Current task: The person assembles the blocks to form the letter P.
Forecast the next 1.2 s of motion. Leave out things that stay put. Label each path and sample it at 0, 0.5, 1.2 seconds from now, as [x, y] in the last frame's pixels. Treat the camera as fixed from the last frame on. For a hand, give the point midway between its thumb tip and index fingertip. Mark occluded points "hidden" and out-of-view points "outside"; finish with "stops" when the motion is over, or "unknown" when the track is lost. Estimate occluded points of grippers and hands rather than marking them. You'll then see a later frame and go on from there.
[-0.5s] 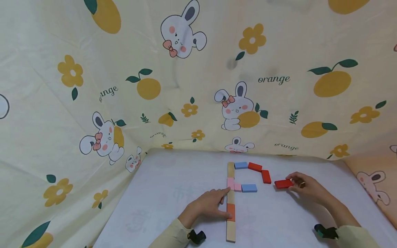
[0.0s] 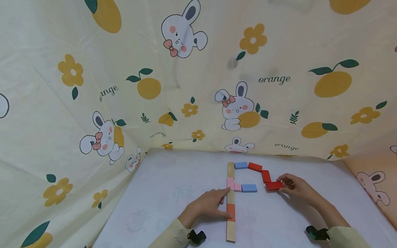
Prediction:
red rectangular block: [274, 185] [268, 188] [266, 188]

